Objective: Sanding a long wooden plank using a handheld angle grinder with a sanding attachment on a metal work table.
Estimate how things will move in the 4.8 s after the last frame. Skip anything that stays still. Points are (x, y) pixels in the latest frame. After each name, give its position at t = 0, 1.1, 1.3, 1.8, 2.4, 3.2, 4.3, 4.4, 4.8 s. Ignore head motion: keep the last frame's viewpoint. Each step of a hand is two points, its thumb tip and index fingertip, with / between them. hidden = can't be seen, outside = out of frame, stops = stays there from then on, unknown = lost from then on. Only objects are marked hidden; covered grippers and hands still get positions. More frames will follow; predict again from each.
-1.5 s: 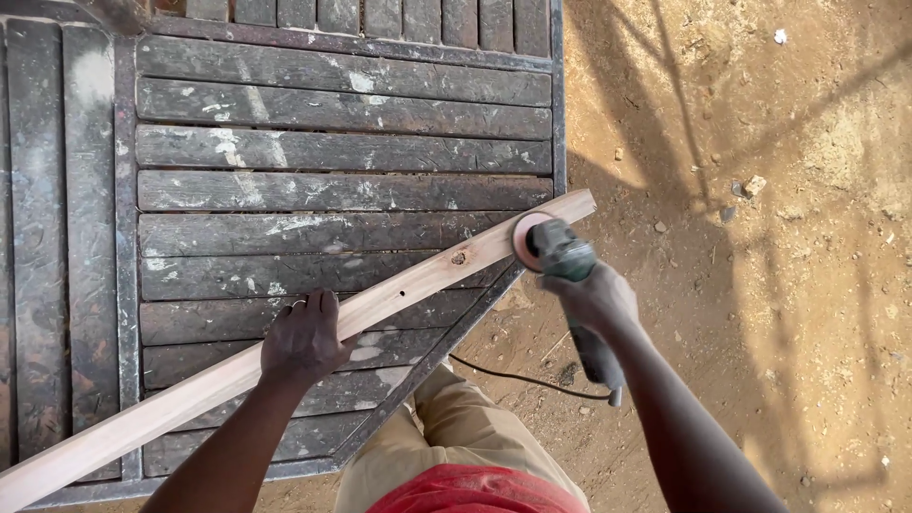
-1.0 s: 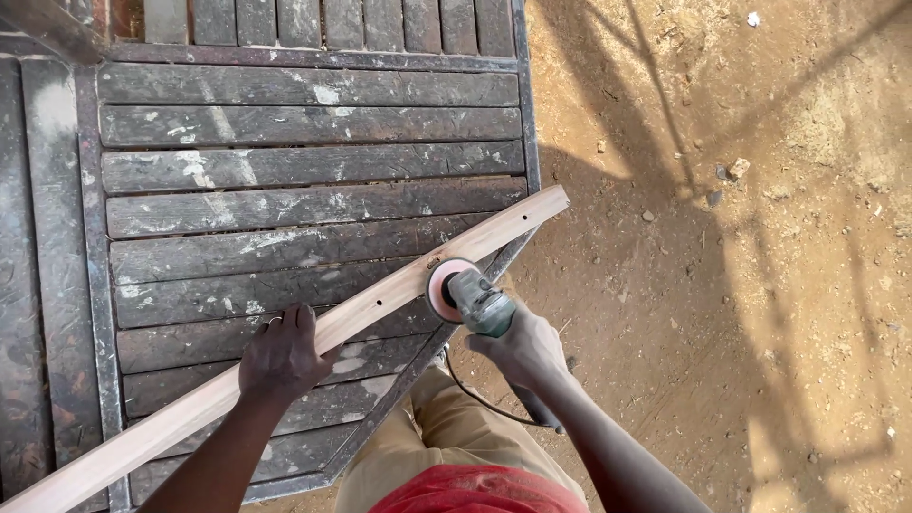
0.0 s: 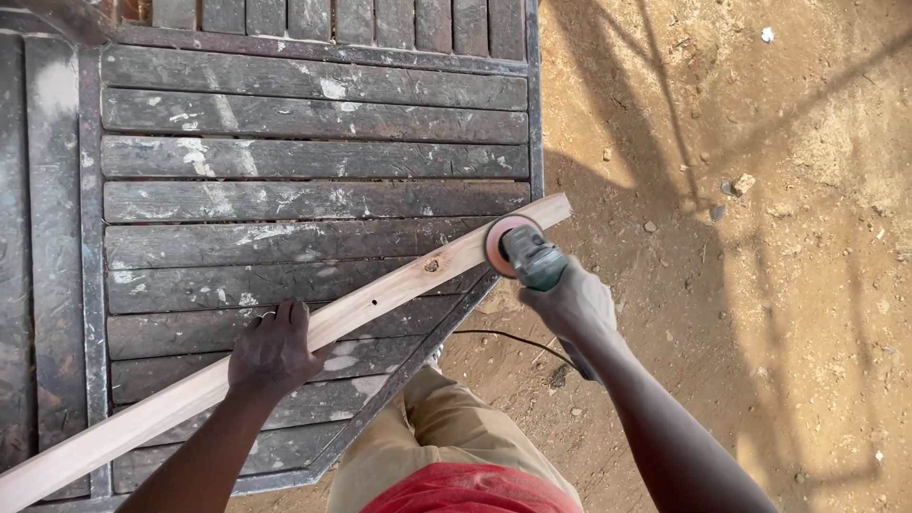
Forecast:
long pale wooden plank: (205, 389) (207, 387) (207, 387) (207, 386) (205, 389) (202, 390) (187, 399) stops
green angle grinder with sanding disc: (546, 278) (595, 253) (512, 303) (585, 261) (580, 271) (489, 324) (545, 299) (496, 314) (534, 295)
right hand: (521, 295)/(558, 279) (561, 255)/(591, 254) (489, 318)/(518, 299) (547, 272)/(574, 269) (543, 287)/(574, 276) (465, 343)/(497, 322) (514, 312)/(553, 298) (476, 335)/(514, 311) (509, 312)/(545, 297)

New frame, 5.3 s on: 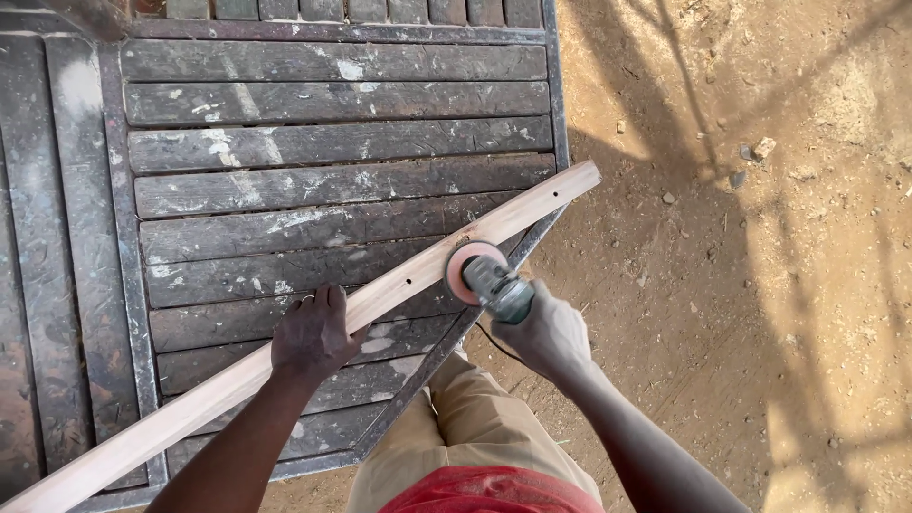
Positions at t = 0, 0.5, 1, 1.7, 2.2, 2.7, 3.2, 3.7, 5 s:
long pale wooden plank: (239, 380) (240, 380) (239, 382) (242, 391) (258, 425) (228, 453) (201, 456) (215, 444) (210, 455)
green angle grinder with sanding disc: (513, 304) (488, 322) (514, 293) (636, 276) (631, 317) (630, 318) (510, 352) (562, 317) (582, 232)
left hand: (361, 333)/(335, 307) (359, 330)/(333, 309) (361, 330)/(335, 311) (367, 334)/(344, 303) (395, 363)/(377, 322) (402, 361)/(355, 310) (344, 395)/(328, 328) (344, 397)/(320, 352) (364, 391)/(318, 332)
right hand: (494, 328)/(525, 302) (471, 344)/(504, 314) (497, 317)/(527, 289) (605, 275)/(624, 282) (607, 312)/(610, 309) (597, 318)/(621, 322) (497, 381)/(521, 341) (547, 339)/(571, 311) (545, 256)/(586, 226)

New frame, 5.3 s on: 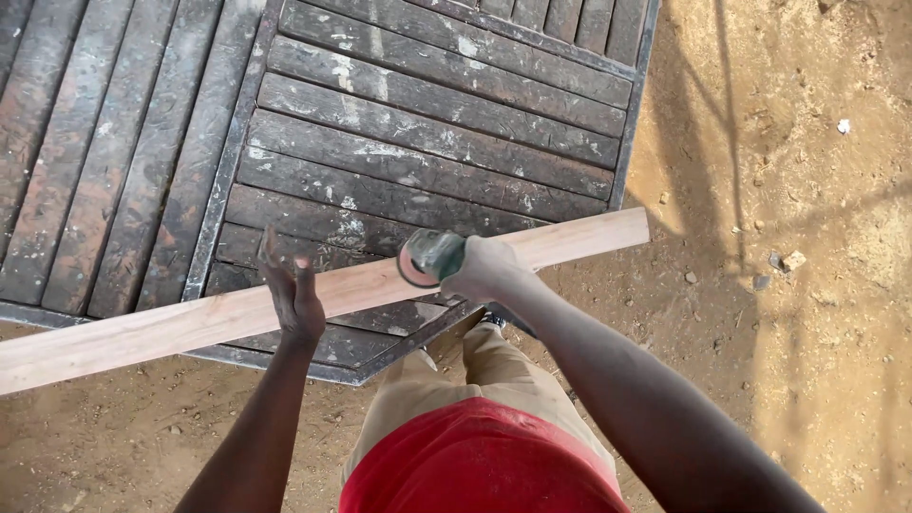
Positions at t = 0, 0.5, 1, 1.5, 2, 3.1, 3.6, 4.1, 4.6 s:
long pale wooden plank: (235, 313) (226, 322) (271, 307) (275, 305) stops
green angle grinder with sanding disc: (455, 262) (549, 272) (689, 285) (563, 303) (643, 302) (644, 272) (604, 280) (570, 284) (635, 257)
left hand: (304, 258)/(274, 227) (333, 305)/(271, 284) (409, 311)/(367, 244) (404, 310)/(377, 263) stops
right hand: (441, 295)/(468, 273) (533, 292)/(567, 276) (663, 286)/(687, 292) (553, 321)/(577, 302) (619, 308)/(642, 302) (620, 284)/(638, 282) (588, 295)/(608, 286) (565, 304)/(586, 287) (620, 273)/(632, 269)

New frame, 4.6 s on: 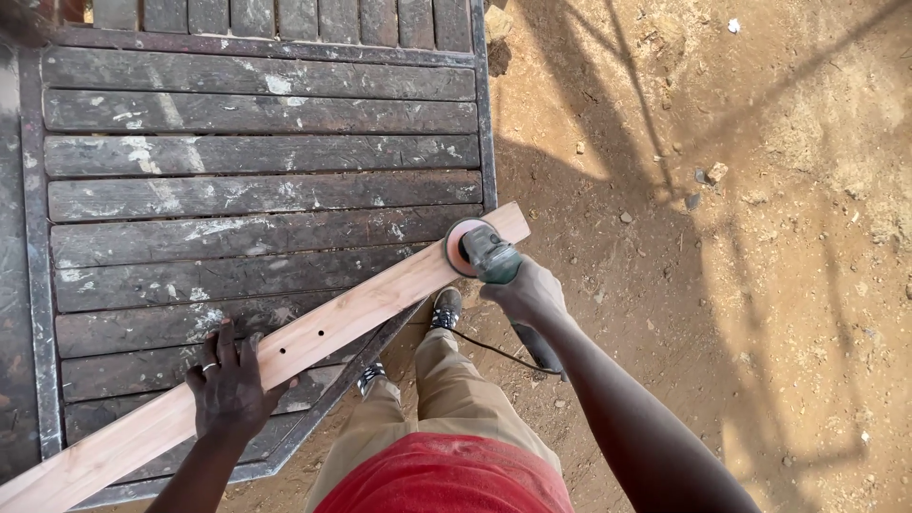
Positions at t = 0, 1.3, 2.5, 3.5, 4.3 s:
long pale wooden plank: (134, 437) (102, 460) (54, 481) (79, 466) (69, 474)
green angle grinder with sanding disc: (502, 269) (413, 349) (282, 412) (316, 424) (263, 433)
left hand: (295, 384)/(247, 341) (286, 391)/(241, 342) outside outside/(2, 478) outside
right hand: (486, 293)/(505, 279) (392, 382)/(426, 352) (243, 442)/(292, 419) (288, 453)/(325, 417) (224, 467)/(274, 431)

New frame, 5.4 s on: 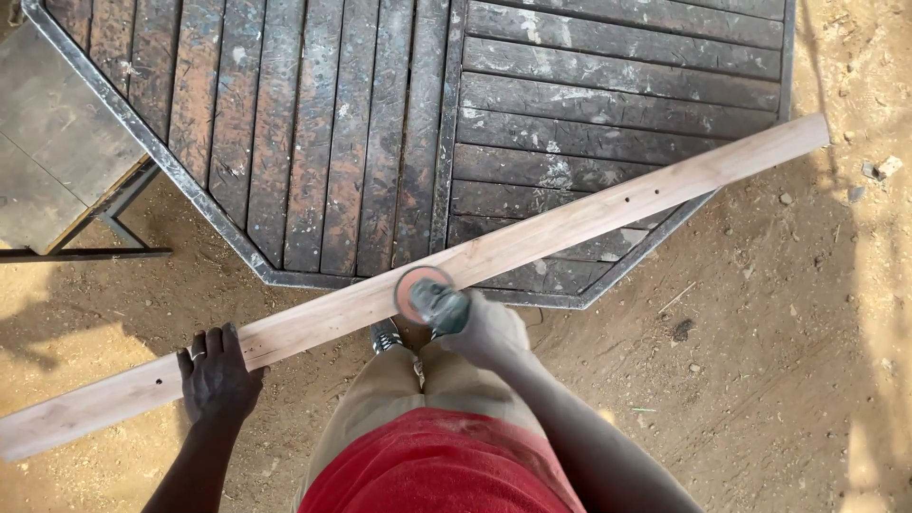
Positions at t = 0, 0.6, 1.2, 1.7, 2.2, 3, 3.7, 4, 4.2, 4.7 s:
long pale wooden plank: (420, 282) (424, 278) (407, 285) (419, 281) (447, 270) (459, 264) stops
green angle grinder with sanding disc: (453, 313) (421, 345) (433, 352) (455, 349) (549, 317) (530, 316) (478, 338) (572, 300) (440, 348) (553, 300)
left hand: (264, 372)/(230, 328) (268, 367)/(231, 326) (168, 403)/(142, 354) (172, 407)/(147, 371) (235, 388)/(214, 347) (245, 376)/(201, 335) (238, 380)/(184, 339) (243, 377)/(190, 339) stops
right hand: (449, 342)/(470, 314) (415, 375)/(440, 341) (402, 370)/(437, 354) (424, 361)/(455, 347) (519, 318)/(551, 319) (499, 319)/(516, 324) (457, 357)/(490, 343) (537, 316)/(576, 309) (434, 372)/(459, 347) (522, 319)/(558, 310)

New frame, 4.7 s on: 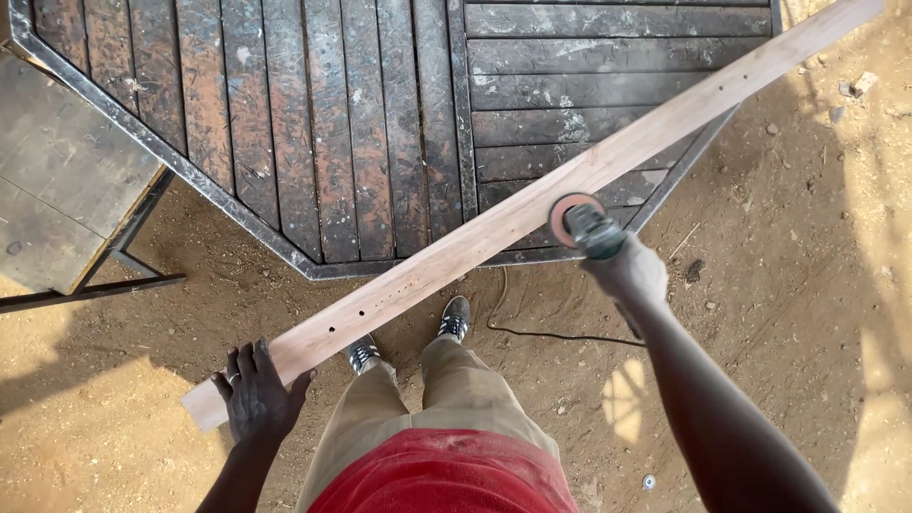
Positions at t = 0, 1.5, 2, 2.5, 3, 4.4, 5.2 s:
long pale wooden plank: (496, 228) (489, 232) (489, 231) (505, 223) (497, 228) (434, 260) (432, 261)
green angle grinder with sanding disc: (603, 242) (503, 308) (507, 290) (611, 211) (344, 362) (240, 460) (272, 436)
left hand: (311, 369)/(257, 344) (322, 367)/(266, 335) (319, 367)/(267, 336) (281, 381)/(225, 375) (164, 383)/(193, 394) (120, 367)/(204, 386) (129, 363)/(211, 384)
right hand: (576, 266)/(607, 252) (494, 331)/(515, 313) (496, 320)/(517, 297) (576, 229)/(602, 225) (337, 393)/(372, 355) (240, 472)/(256, 437) (269, 462)/(283, 421)

